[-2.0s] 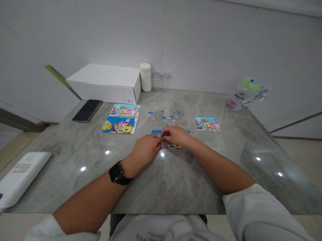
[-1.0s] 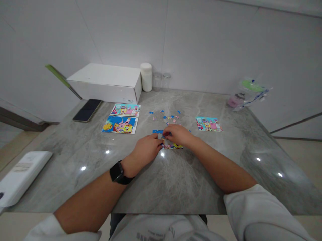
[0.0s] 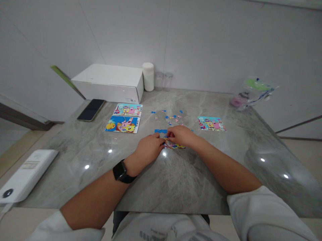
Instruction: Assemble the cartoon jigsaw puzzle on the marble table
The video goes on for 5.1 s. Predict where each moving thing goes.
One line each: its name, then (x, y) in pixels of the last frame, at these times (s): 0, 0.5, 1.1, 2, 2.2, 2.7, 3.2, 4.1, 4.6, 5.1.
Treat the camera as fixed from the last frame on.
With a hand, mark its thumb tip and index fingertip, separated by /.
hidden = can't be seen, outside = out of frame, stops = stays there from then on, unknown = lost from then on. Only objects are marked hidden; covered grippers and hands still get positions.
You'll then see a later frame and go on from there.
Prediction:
blue patterned puzzle piece: (192, 131) (192, 131) (192, 131) (192, 131) (192, 131) (192, 131) (192, 131) (190, 130) (180, 124) (169, 132)
left hand: (164, 146)/(164, 145) (164, 145)/(164, 145) (164, 146)/(164, 144) (160, 140)/(160, 136) (153, 129)/(153, 125) (146, 120)/(147, 117) (148, 120)/(149, 117) (149, 122)/(151, 118) (151, 123)/(153, 120) (161, 129)/(159, 132)
right hand: (170, 139)/(168, 137) (170, 139)/(169, 138) (169, 138)/(167, 138) (169, 137)/(167, 137) (170, 134)/(168, 134) (187, 115)/(186, 116) (191, 117)/(190, 116) (193, 133)/(190, 131) (181, 124)/(181, 123) (170, 131)/(169, 131)

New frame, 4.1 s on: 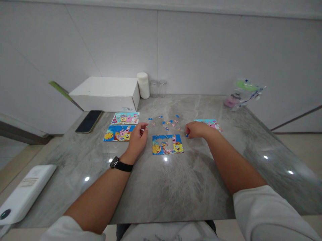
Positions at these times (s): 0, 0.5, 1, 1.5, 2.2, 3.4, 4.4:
blue patterned puzzle piece: (187, 135) (176, 130) (165, 138) (160, 139) (159, 143) stops
left hand: (147, 129)/(148, 125) (148, 130)/(150, 127) (158, 136)/(157, 139) (160, 140)/(159, 142) (158, 147)/(155, 145) (159, 149)/(158, 148) (150, 129)/(148, 139)
right hand: (190, 137)/(188, 135) (177, 129)/(177, 128) (167, 137)/(166, 137) (160, 138)/(160, 137) (162, 143)/(160, 144) (163, 143)/(162, 142) (180, 116)/(179, 114)

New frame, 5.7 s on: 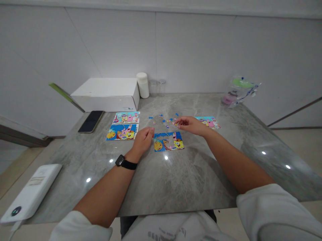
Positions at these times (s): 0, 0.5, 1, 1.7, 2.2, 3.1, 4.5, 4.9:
pink patterned puzzle piece: (176, 124) (173, 134) (169, 138) (170, 138) (172, 137) (168, 140) (168, 144) (167, 144)
left hand: (153, 128)/(153, 138) (165, 138)/(164, 136) (166, 139)/(166, 142) (163, 141)/(165, 139) (167, 143)/(167, 141) (166, 140)/(165, 143) (163, 145)/(165, 143) (167, 150)/(166, 146)
right hand: (177, 127)/(175, 125) (172, 136)/(173, 133) (170, 140)/(167, 138) (172, 139)/(170, 139) (173, 136)/(171, 136) (171, 141)/(167, 139) (171, 144)/(168, 144) (170, 144)/(167, 144)

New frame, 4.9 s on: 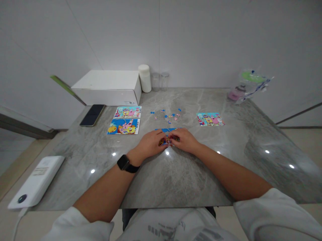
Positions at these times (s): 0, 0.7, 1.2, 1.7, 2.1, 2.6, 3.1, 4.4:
left hand: (168, 145)/(167, 141) (168, 145)/(169, 142) (168, 146)/(170, 144) (167, 146)/(170, 144) (168, 146)/(171, 146) (167, 143)/(171, 144) (166, 138)/(170, 139) (153, 123)/(153, 118)
right hand: (171, 140)/(168, 140) (173, 140)/(168, 140) (173, 141)/(169, 140) (173, 140)/(168, 141) (174, 140)/(169, 142) (175, 140)/(170, 142) (189, 122)/(182, 117) (187, 112)/(183, 107)

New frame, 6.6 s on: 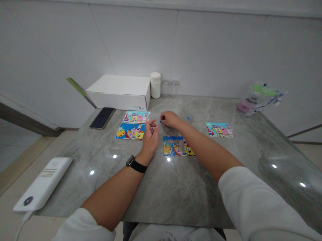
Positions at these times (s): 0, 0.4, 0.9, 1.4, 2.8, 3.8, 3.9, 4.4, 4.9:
blue puzzle piece: (161, 121) (173, 127) (172, 133) (172, 133) (170, 140) stops
right hand: (163, 121)/(161, 120) (173, 128)/(173, 127) (175, 130)/(171, 130) (172, 133)/(173, 130) (172, 140)/(168, 141) (172, 140)/(169, 141) (172, 141)/(169, 141) (175, 137)/(172, 137) (174, 139)/(172, 139)

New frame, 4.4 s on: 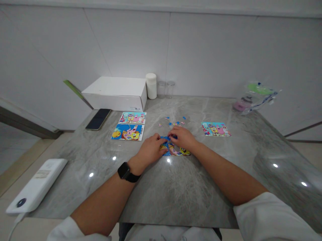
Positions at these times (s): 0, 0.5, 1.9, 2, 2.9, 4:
blue puzzle piece: (184, 118) (184, 118) (184, 118) (184, 118) (182, 124) (165, 131)
left hand: (166, 150)/(168, 142) (166, 150)/(168, 143) (167, 149)/(165, 149) (167, 149)/(165, 149) (153, 126)/(155, 133) (160, 146)/(158, 137)
right hand: (170, 138)/(168, 137) (170, 139)/(168, 139) (184, 123)/(181, 121) (184, 124)/(180, 121) (183, 127)/(180, 124) (167, 129)/(166, 130)

